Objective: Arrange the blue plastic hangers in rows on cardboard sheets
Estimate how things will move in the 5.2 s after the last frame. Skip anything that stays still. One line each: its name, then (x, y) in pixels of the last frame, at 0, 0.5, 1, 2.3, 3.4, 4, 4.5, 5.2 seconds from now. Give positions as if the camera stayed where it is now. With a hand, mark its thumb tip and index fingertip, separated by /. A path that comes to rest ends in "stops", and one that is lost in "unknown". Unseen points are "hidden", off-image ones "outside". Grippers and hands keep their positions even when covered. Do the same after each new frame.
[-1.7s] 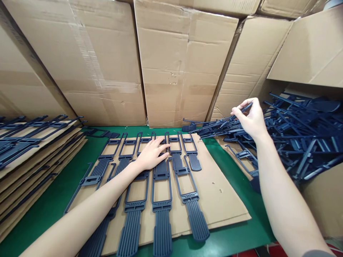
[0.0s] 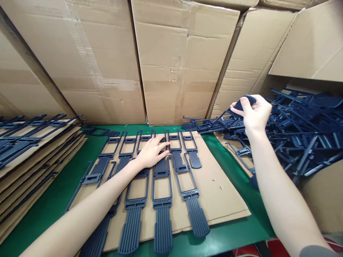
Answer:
blue plastic hanger: (232, 112) (227, 115) (222, 117) (214, 161) hidden (209, 187) (207, 187) (238, 174)
right hand: (242, 97)/(243, 100) (235, 97)/(235, 99) (226, 103)/(227, 104) (220, 165)/(209, 159) unknown

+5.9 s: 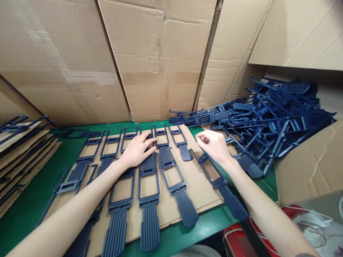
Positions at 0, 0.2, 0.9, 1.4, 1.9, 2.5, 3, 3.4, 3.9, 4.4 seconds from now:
blue plastic hanger: (214, 176) (212, 175) (211, 185) (210, 167) (198, 167) (196, 168) (197, 172) (196, 172) (197, 175) (199, 177)
right hand: (201, 138)/(198, 140) (203, 137)/(199, 140) (197, 161)/(202, 163) (201, 140)/(197, 142) (199, 133)/(194, 143) (189, 144)/(187, 143) (189, 148)/(188, 146) (189, 153)/(194, 156) (190, 155)/(198, 161) (195, 157)/(202, 163)

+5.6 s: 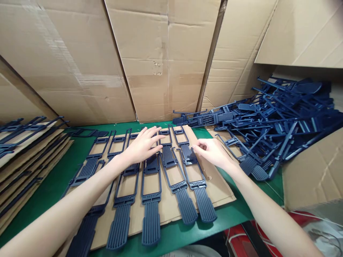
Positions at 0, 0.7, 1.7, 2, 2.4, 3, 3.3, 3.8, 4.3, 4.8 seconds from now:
blue plastic hanger: (238, 152) (238, 152) (238, 152) (238, 152) (238, 152) (238, 152) (237, 147) (233, 150) (224, 148) (202, 152)
left hand: (163, 147)/(166, 139) (185, 210)/(192, 188) (183, 174)/(187, 156) (178, 160)/(176, 143) (176, 160)/(175, 146) (182, 159)/(180, 145) (196, 161)/(193, 145) unknown
right hand: (193, 147)/(198, 154) (187, 155)/(184, 153) (184, 153)/(180, 143) (182, 154)/(179, 145) (182, 152)/(177, 145) (215, 134)/(216, 133) (223, 143)/(218, 140) (204, 141)/(201, 135) (211, 140)/(213, 134) (197, 139)/(199, 137)

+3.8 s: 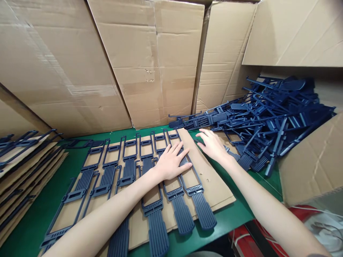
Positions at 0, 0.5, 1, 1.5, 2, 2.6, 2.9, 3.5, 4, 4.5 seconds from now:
blue plastic hanger: (229, 151) (221, 149) (200, 155) (199, 149) (192, 143) (193, 140) (188, 141) (189, 141) (188, 143) (187, 144)
right hand: (201, 144)/(198, 138) (208, 142)/(210, 136) (193, 142)/(196, 139) (199, 145)/(202, 146) (196, 137)/(196, 136) (195, 136)/(195, 134) (192, 137)/(192, 135) (193, 140)/(193, 136) (193, 144)/(194, 139) (194, 148)/(195, 145)

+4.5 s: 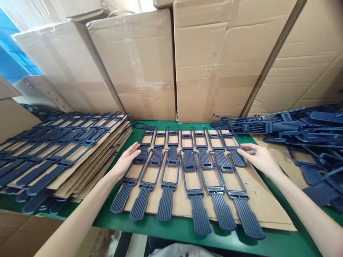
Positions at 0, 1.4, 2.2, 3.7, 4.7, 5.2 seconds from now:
left hand: (141, 150)/(139, 141) (152, 149)/(150, 142) (152, 137)/(151, 129) (224, 153)/(226, 145) (225, 153)/(224, 138) (224, 153)/(222, 138)
right hand: (238, 150)/(240, 148) (233, 153)/(234, 152) (234, 153)/(234, 152) (240, 145)/(241, 145) (229, 155)/(238, 156) (234, 154)/(243, 155)

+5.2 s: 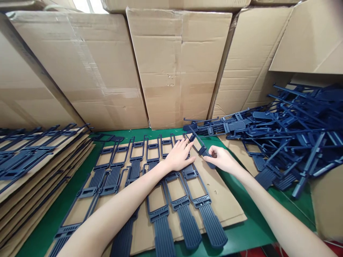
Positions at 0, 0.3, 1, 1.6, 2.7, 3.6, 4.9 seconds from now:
blue plastic hanger: (222, 128) (222, 128) (222, 128) (222, 128) (222, 128) (224, 125) (226, 166)
left hand: (196, 158)/(194, 143) (196, 158)/(193, 143) (196, 158)/(193, 145) (196, 159)/(194, 146) (196, 158)/(196, 148) (196, 158)/(196, 149) (208, 169)/(202, 167)
right hand: (204, 158)/(212, 157) (210, 154)/(214, 153) (203, 157)/(202, 155) (200, 158)/(198, 157) (214, 139)/(216, 134) (217, 134)/(217, 134) (216, 143)/(214, 145)

